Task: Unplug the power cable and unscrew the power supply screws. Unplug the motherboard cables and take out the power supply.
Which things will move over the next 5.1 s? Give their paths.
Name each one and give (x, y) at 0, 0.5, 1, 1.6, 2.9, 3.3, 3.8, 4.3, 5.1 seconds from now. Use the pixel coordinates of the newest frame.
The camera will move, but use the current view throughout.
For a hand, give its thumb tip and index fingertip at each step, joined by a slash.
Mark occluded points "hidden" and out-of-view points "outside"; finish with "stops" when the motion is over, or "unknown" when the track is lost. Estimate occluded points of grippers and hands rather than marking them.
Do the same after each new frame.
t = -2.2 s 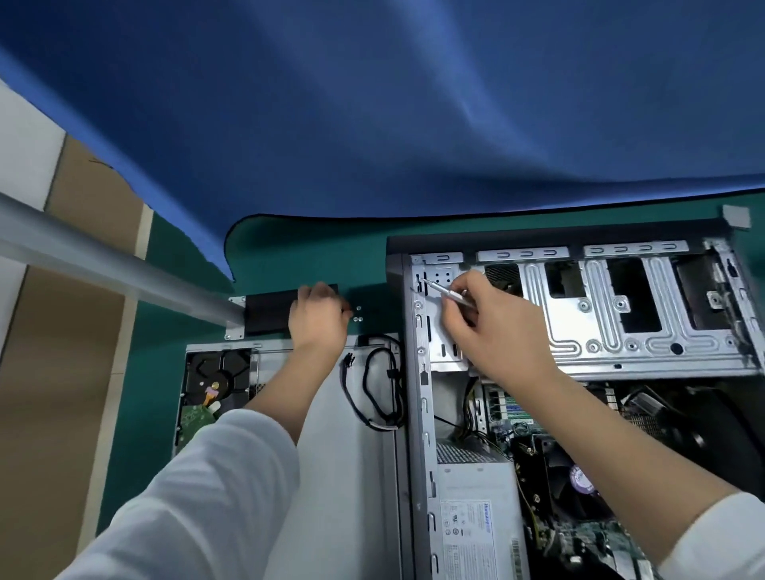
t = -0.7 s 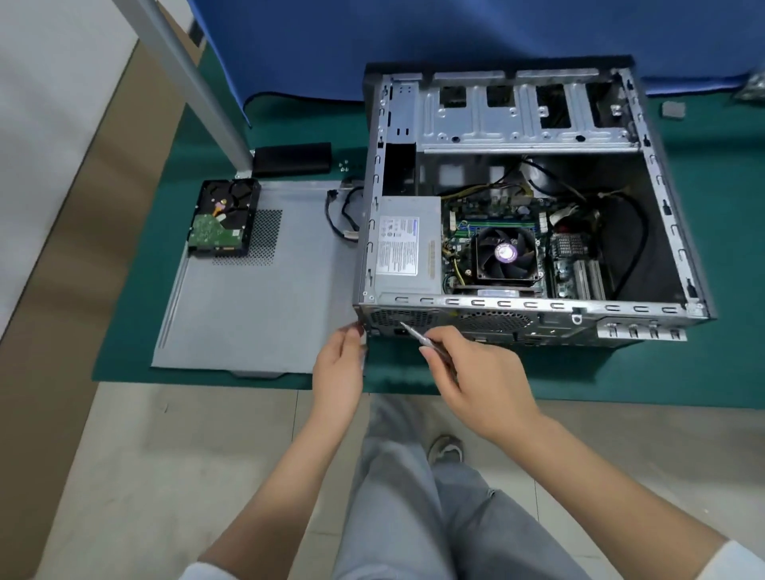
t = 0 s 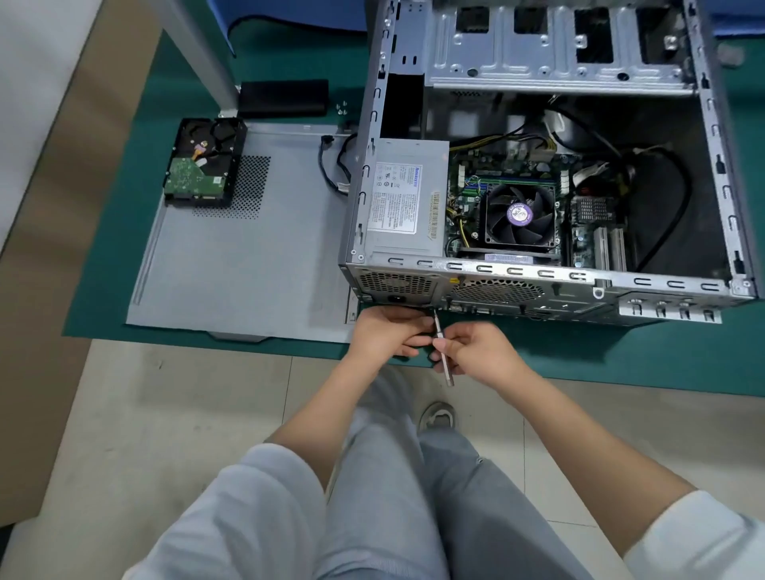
slim silver screwdriver: (443, 349) (444, 348) (446, 350) (441, 348) (469, 222) (457, 195) (563, 142) (485, 77) (488, 82)
left hand: (432, 321)/(427, 315) (427, 307)/(425, 315) (414, 304)/(416, 313) (362, 301)/(360, 303) (380, 285)/(388, 210) (362, 274)/(383, 206) (448, 201)/(416, 130) (446, 157)/(419, 128) (453, 151)/(453, 166)
right hand: (434, 339)/(431, 347) (440, 340)/(431, 346) (440, 341)/(430, 344) (434, 342)/(429, 344) (415, 292)/(438, 225) (430, 280)/(451, 241) (537, 171)/(519, 163) (496, 72)/(494, 71) (469, 221)/(467, 215)

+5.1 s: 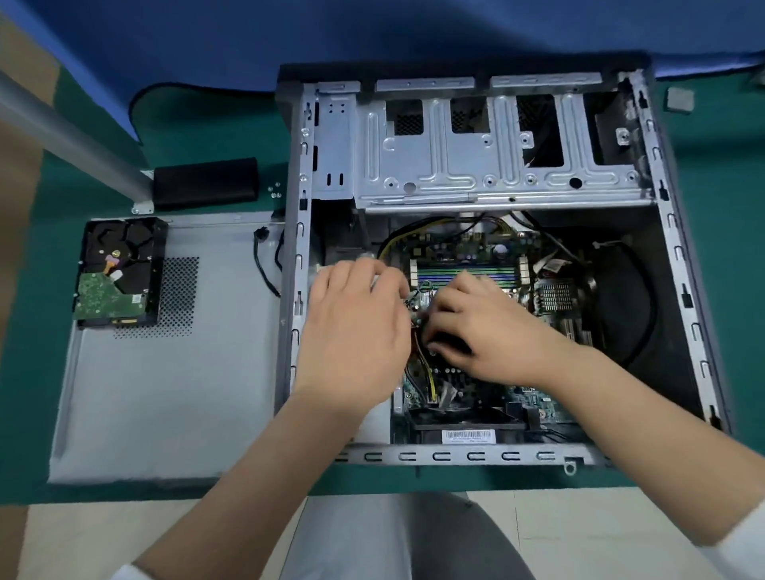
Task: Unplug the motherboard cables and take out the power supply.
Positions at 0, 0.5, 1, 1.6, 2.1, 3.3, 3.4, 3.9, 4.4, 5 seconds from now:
left hand: (394, 295)/(399, 297) (386, 284)/(395, 286) (389, 282)/(397, 280) (391, 287)/(395, 275) (405, 311)/(380, 264) (389, 268)/(384, 284) (392, 267)/(384, 284) (394, 269)/(385, 288) (393, 269)/(384, 288) (396, 268)/(390, 278)
right hand: (425, 346)/(423, 330) (425, 374)/(423, 368) (439, 374)/(439, 376) (429, 379)/(426, 378) (408, 349)/(400, 307) (435, 382)/(433, 381) (439, 380)/(437, 379) (432, 382)/(432, 379) (429, 387)/(429, 382) (429, 381)/(433, 382)

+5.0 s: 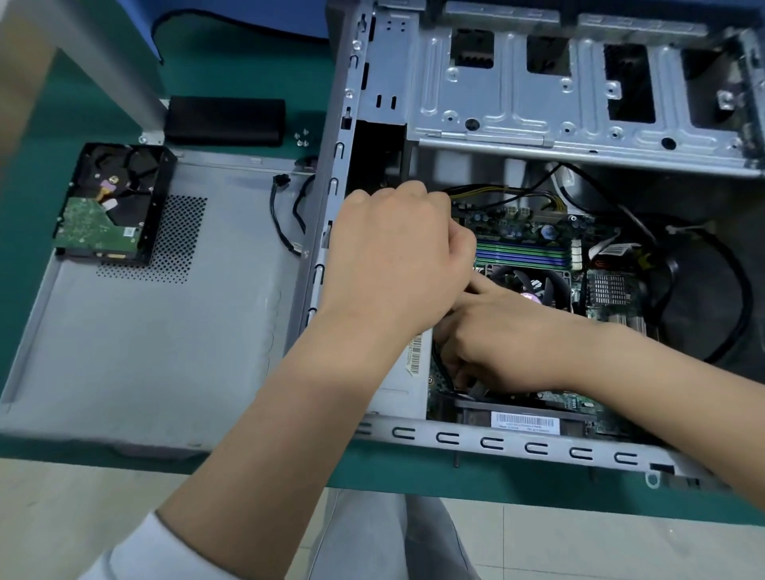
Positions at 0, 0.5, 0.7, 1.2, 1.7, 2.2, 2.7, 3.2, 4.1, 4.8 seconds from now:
yellow and black cable with white plug: (463, 354) (463, 354) (463, 354) (463, 354) (463, 354) (463, 354) (463, 354) (463, 354) (461, 344) (456, 323)
left hand: (450, 211)/(435, 229) (454, 213)/(436, 238) (452, 210)/(433, 239) (440, 217)/(415, 257) (442, 221)/(413, 256) (444, 216)/(413, 254) (451, 210)/(417, 250) (453, 210)/(415, 253) (453, 208)/(416, 248) (452, 207)/(420, 245)
right hand: (459, 364)/(462, 367) (473, 371)/(475, 371) (457, 371)/(464, 367) (458, 365)/(454, 357) (463, 360)/(458, 366) (468, 362)/(463, 372) (469, 352)/(451, 359) (513, 345)/(476, 355) (491, 366)/(482, 356) (480, 340)/(463, 352)

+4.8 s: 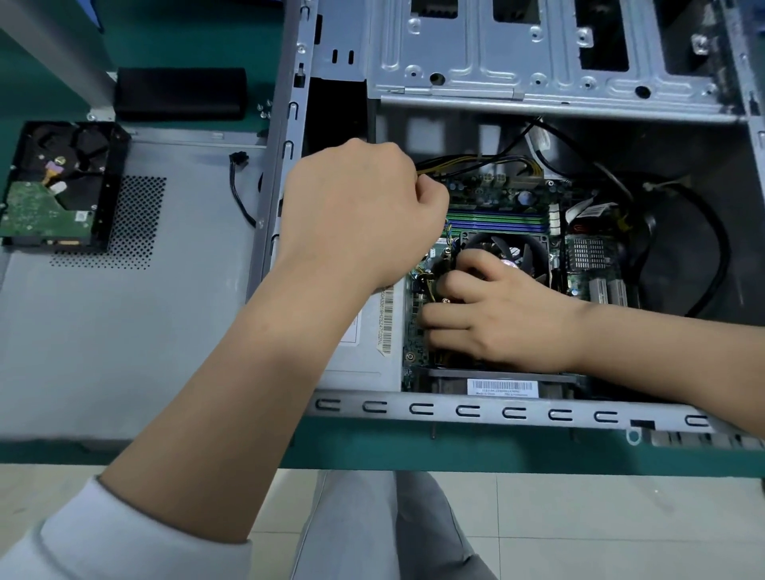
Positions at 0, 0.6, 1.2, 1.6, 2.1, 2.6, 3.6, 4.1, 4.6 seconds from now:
grey power supply unit: (371, 329) (371, 329) (371, 329) (371, 329) (371, 329) (371, 329) (371, 329) (371, 329) (349, 271)
yellow and black cable with white plug: (432, 293) (427, 278) hidden hidden hidden hidden (477, 272) (473, 263) (477, 278)
left hand: (419, 168)/(389, 212) (420, 166)/(385, 209) (422, 167)/(386, 210) (427, 170)/(390, 216) (428, 168)/(389, 218) (425, 171)/(389, 217) (429, 150)/(400, 205) (446, 366)/(424, 240) (312, 371)/(400, 265)
right hand: (457, 309)/(441, 324) (440, 319)/(446, 329) (440, 350)/(443, 333) (450, 361)/(450, 347) (446, 361)/(448, 348) (438, 352)/(442, 342) (523, 262)/(459, 242) (505, 293)/(472, 282) (523, 299)/(485, 292)

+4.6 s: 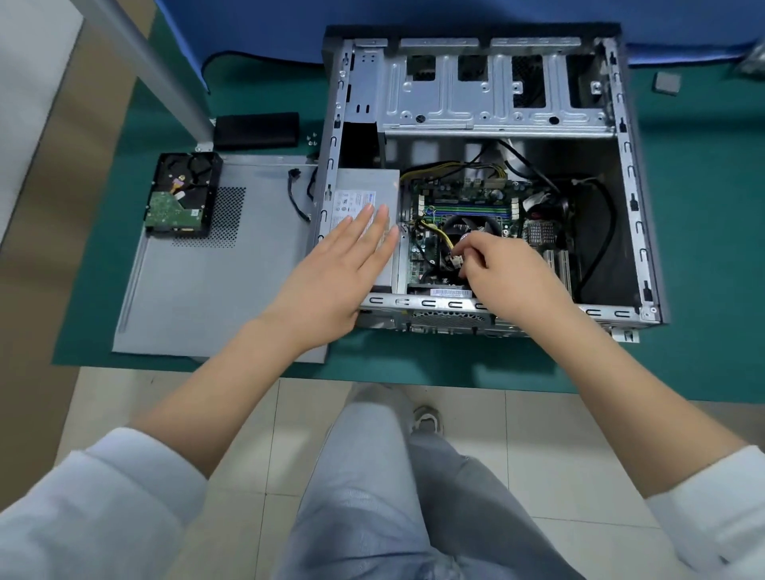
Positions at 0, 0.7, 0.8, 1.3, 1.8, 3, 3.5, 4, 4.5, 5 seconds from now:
grey power supply unit: (365, 230) (369, 227) (367, 227) (367, 221) (369, 234) (352, 217) stops
yellow and black cable with white plug: (445, 239) (443, 237) (442, 234) (442, 238) (429, 226) (463, 219) stops
left hand: (343, 294)/(392, 225) (391, 286)/(398, 189) (392, 284)/(401, 192) (393, 270)/(402, 193) (406, 165)/(402, 151) (455, 186)/(449, 190) (460, 185)/(444, 185) (458, 189)/(446, 194) (458, 198)/(444, 193) (458, 192)/(448, 202)
right hand: (470, 248)/(451, 249) (473, 245)/(455, 245) (472, 244)/(455, 244) (478, 245)/(458, 249) (420, 235)/(435, 210) (526, 198)/(526, 191) (509, 180)/(510, 168) (509, 182)/(502, 172) (488, 182)/(502, 172) (486, 168)/(505, 160)

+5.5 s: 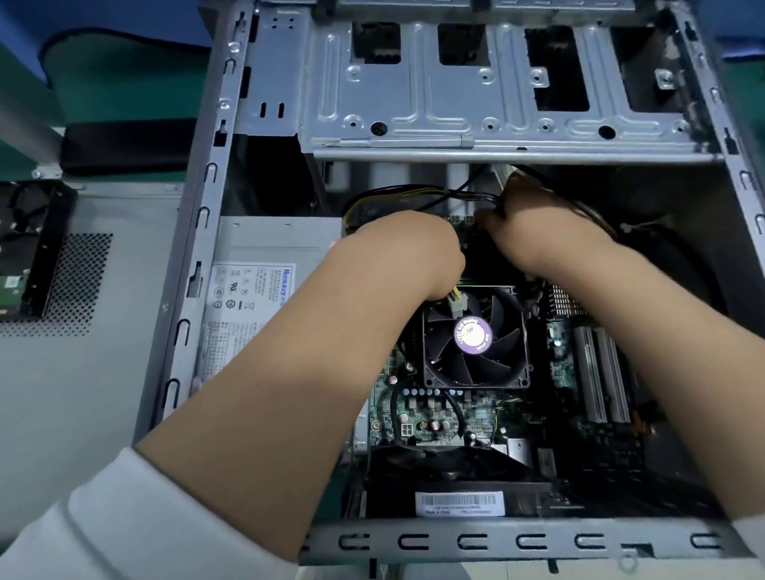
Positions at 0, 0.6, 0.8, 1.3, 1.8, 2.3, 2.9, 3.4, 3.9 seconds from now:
right hand: (480, 207)/(501, 202) (512, 219)/(513, 211) (498, 222)/(510, 212) (481, 202)/(509, 189) (519, 230)/(512, 217) (516, 226)/(512, 209) (516, 225)/(517, 212) (471, 211)/(502, 205) (477, 210)/(502, 192)

